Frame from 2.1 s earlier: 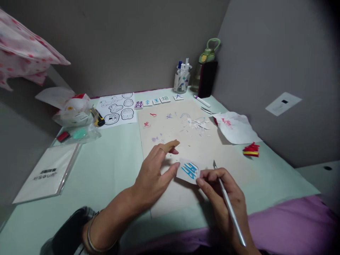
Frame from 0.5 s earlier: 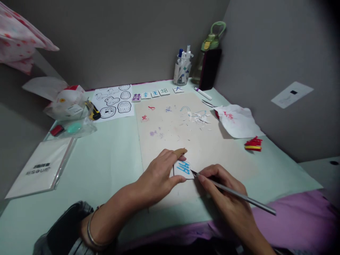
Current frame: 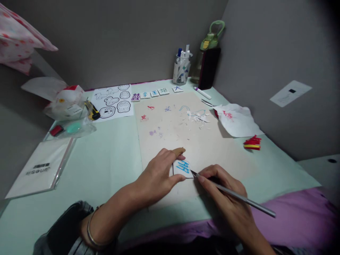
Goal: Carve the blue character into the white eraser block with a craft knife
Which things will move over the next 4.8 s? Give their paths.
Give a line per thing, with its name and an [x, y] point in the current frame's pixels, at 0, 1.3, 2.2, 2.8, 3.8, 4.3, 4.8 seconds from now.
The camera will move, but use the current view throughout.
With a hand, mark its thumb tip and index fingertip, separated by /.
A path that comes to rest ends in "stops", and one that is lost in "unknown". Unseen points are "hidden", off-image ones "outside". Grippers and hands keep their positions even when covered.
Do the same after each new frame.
white eraser block with blue character: [183, 167] [184, 169] [184, 166] [190, 166] stops
silver craft knife: [231, 193] [230, 196] [246, 191] [230, 196] [215, 207] stops
left hand: [181, 175]/[186, 152] [186, 175]/[187, 154] [185, 173]/[188, 145] [188, 173]/[192, 149] [184, 172]/[191, 146] [186, 171]/[193, 150] [186, 174]/[191, 148]
right hand: [201, 175]/[203, 184] [200, 175]/[201, 183] [213, 167]/[208, 166] [197, 170]/[203, 172] [196, 182]/[193, 185] [197, 181]/[196, 188] [195, 182]/[196, 188]

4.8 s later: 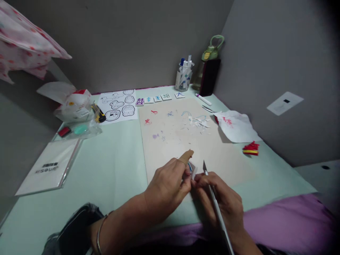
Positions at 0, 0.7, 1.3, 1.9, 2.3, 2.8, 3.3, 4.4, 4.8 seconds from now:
silver craft knife: [217, 209] [228, 199] [231, 197] [247, 195] [238, 193] [236, 193] [232, 197] [233, 203] [231, 201]
left hand: [187, 176]/[193, 152] [193, 182]/[197, 156] [189, 170]/[189, 149] [185, 179]/[191, 152] [185, 178]/[189, 152] [183, 178]/[189, 153] [183, 178]/[188, 154] [185, 178]/[188, 154] [186, 178]/[189, 155]
right hand: [196, 184]/[197, 190] [198, 176]/[205, 180] [200, 175]/[210, 178] [215, 172]/[208, 164] [208, 177]/[208, 180] [206, 177]/[206, 180] [206, 178]/[205, 186] stops

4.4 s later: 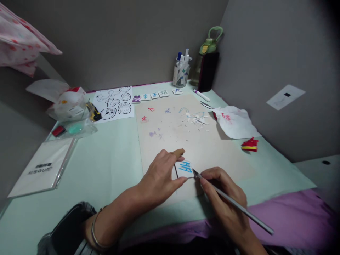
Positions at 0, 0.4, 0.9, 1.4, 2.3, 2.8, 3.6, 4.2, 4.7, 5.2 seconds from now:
silver craft knife: [231, 200] [229, 199] [226, 201] [218, 209] [215, 211] [226, 212] [212, 212] [214, 212] [219, 212] [217, 213]
right hand: [204, 177]/[204, 183] [203, 177]/[202, 183] [201, 178]/[201, 183] [200, 182]/[195, 188] [203, 185]/[198, 183] [204, 187]/[201, 187] [199, 187]/[192, 184] [198, 185]/[192, 182] [200, 186]/[196, 187] [199, 185]/[195, 187]

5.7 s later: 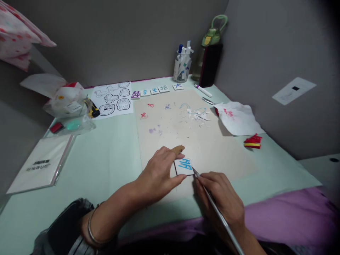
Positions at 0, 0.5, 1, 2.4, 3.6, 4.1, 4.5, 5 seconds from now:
white eraser block with blue character: [184, 165] [185, 166] [185, 166] [186, 168] [186, 168] [190, 165] [189, 164] [191, 156]
silver craft knife: [217, 211] [232, 200] [234, 210] [216, 210] [217, 211] [232, 194] [228, 187] [247, 172]
left hand: [183, 174]/[186, 153] [183, 174]/[188, 157] [184, 175]/[188, 151] [184, 177]/[187, 152] [185, 178]/[188, 154] [186, 173]/[191, 145] [186, 175]/[186, 141] [184, 149]/[182, 123]
right hand: [198, 182]/[195, 181] [205, 177]/[203, 177] [207, 182]/[205, 188] [200, 184]/[196, 183] [201, 184]/[198, 185] [209, 172]/[208, 167] [202, 168]/[206, 169] [211, 156]/[215, 159]

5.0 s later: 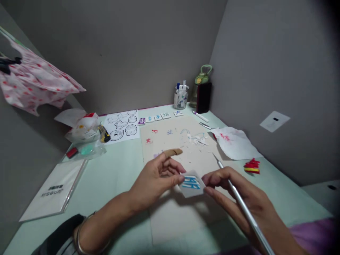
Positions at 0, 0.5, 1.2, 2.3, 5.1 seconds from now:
white eraser block with blue character: [191, 183] [143, 92] [92, 74] [137, 99] [163, 145]
silver craft knife: [240, 201] [165, 188] [155, 148] [178, 150] [181, 150]
left hand: [185, 177]/[182, 152] [135, 87]/[125, 78] [78, 67]/[68, 59] [120, 89]/[113, 73] unknown
right hand: [209, 184]/[212, 187] [163, 183]/[156, 186] [148, 152]/[148, 146] [173, 140]/[170, 141] [175, 144]/[173, 142]

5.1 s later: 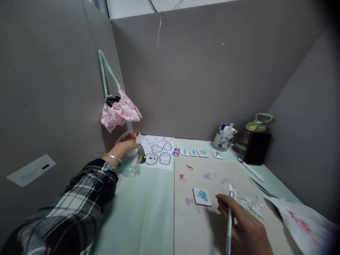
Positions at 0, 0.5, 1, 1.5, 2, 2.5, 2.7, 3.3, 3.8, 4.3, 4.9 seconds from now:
white eraser block with blue character: [202, 196] [202, 196] [202, 196] [203, 194] [212, 196] [221, 201] [222, 202] [222, 205] stops
silver craft knife: [230, 218] [232, 219] [232, 219] [276, 235] [239, 219] [272, 229] [281, 223] [263, 219] [264, 220] [271, 227] [262, 234]
right hand: [223, 206]/[217, 200] [224, 207]/[218, 199] [223, 209]/[218, 200] [245, 200]/[241, 197] [227, 209]/[226, 199] [249, 204]/[241, 198] [259, 203]/[244, 207] [233, 203]/[231, 213] [234, 204]/[234, 212] [235, 205]/[235, 213] [229, 210]/[228, 214]

